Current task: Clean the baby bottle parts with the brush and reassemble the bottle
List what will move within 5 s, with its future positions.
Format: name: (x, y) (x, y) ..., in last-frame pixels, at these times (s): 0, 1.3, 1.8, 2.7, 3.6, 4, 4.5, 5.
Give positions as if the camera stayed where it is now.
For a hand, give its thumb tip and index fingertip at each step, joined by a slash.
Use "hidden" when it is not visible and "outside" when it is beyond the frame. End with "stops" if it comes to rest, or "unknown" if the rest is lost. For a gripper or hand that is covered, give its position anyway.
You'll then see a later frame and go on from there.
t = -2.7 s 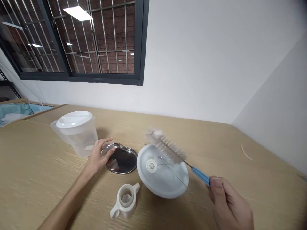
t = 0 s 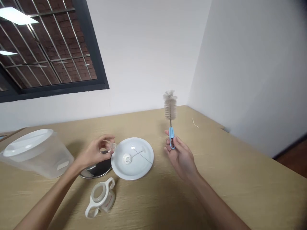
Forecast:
bottle brush with blue handle: (171, 119) (159, 127) (153, 130) (134, 150) (133, 153) (128, 159) (132, 155) (132, 155)
clear silicone bottle nipple: (110, 148) (99, 160) (104, 159) (102, 158) (100, 158) (103, 158) (103, 159) (104, 160)
left hand: (113, 150)/(114, 139) (100, 162)/(101, 155) (102, 162)/(103, 156) (102, 160)/(101, 159) (100, 160)/(99, 152) (102, 163)/(99, 156) (100, 162)/(99, 159) (100, 164)/(101, 161)
right hand: (172, 136)/(168, 135) (159, 146)/(165, 139) (160, 144)/(158, 145) (148, 162)/(142, 151) (148, 164)/(140, 153) (146, 168)/(138, 158) (148, 164)/(141, 156) (148, 164)/(141, 155)

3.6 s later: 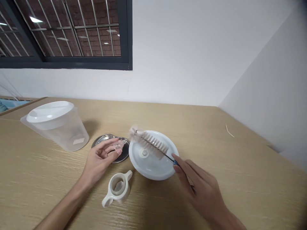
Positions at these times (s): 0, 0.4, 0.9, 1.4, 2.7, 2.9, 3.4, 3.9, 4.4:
bottle brush with blue handle: (159, 150) (153, 156) (157, 152) (157, 153) (167, 148) (158, 153) (157, 152) (171, 142) (164, 145)
left hand: (121, 149)/(118, 139) (122, 152)/(118, 143) (119, 150)/(119, 147) (119, 152)/(121, 150) (120, 150)/(115, 144) (119, 150)/(114, 147) (120, 151)/(116, 150) (120, 149)/(117, 145) (122, 150)/(116, 148)
right hand: (178, 168)/(172, 154) (175, 172)/(168, 159) (178, 169)/(171, 157) (178, 168)/(171, 157) (186, 167)/(181, 156) (179, 166)/(175, 156) (181, 165)/(177, 157) (188, 160)/(185, 155) (185, 163)/(178, 150)

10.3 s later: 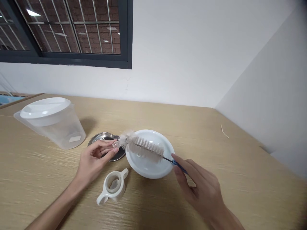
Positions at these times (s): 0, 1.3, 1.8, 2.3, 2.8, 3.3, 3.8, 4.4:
left hand: (117, 149)/(113, 146) (117, 148)/(116, 145) (119, 150)/(113, 141) (117, 148)/(110, 140) (118, 149)/(111, 141) (117, 149)/(111, 142) stops

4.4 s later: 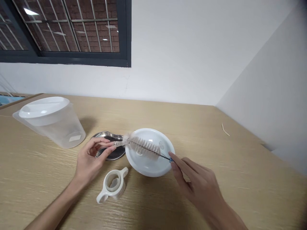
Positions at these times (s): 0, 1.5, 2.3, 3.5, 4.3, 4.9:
bottle brush with blue handle: (152, 151) (162, 145) (159, 146) (159, 147) (165, 143) (165, 144)
clear silicone bottle nipple: (118, 144) (119, 145) (118, 142) (115, 141) (112, 145) (113, 144)
left hand: (115, 146)/(109, 141) (119, 152)/(117, 141) (116, 146)/(115, 141) (114, 143)/(118, 142) (108, 147)/(115, 144) (109, 145)/(119, 145)
right hand: (175, 164)/(170, 153) (181, 161)/(178, 151) (179, 161)/(175, 151) (179, 164)/(175, 153) (186, 162)/(180, 151) (187, 162)/(181, 152)

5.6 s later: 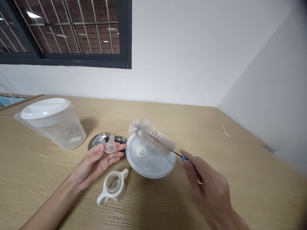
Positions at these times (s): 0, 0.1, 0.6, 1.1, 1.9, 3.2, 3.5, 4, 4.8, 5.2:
bottle brush with blue handle: (165, 145) (165, 145) (161, 146) (159, 149) (152, 154) (159, 149) (159, 150) (162, 147) (179, 131) (184, 132)
clear silicone bottle nipple: (111, 144) (111, 145) (119, 146) (119, 145) (118, 146) (104, 136) (102, 138) (103, 148) (103, 144) (104, 142)
left hand: (107, 144)/(118, 144) (107, 143)/(118, 144) (116, 148)/(118, 144) (118, 150)/(117, 142) (118, 148)/(116, 148) (104, 137)/(101, 132) (104, 141)/(98, 134) (104, 148)/(103, 142) (125, 146)/(125, 147) (143, 159)/(146, 148)
right hand: (187, 164)/(181, 153) (187, 164)/(181, 153) (180, 166)/(174, 154) (180, 166)/(174, 155) (176, 169)/(171, 156) (180, 166)/(176, 155) (182, 166)/(176, 156) (183, 164)/(179, 154) (201, 154)/(194, 146) (206, 153)/(199, 146)

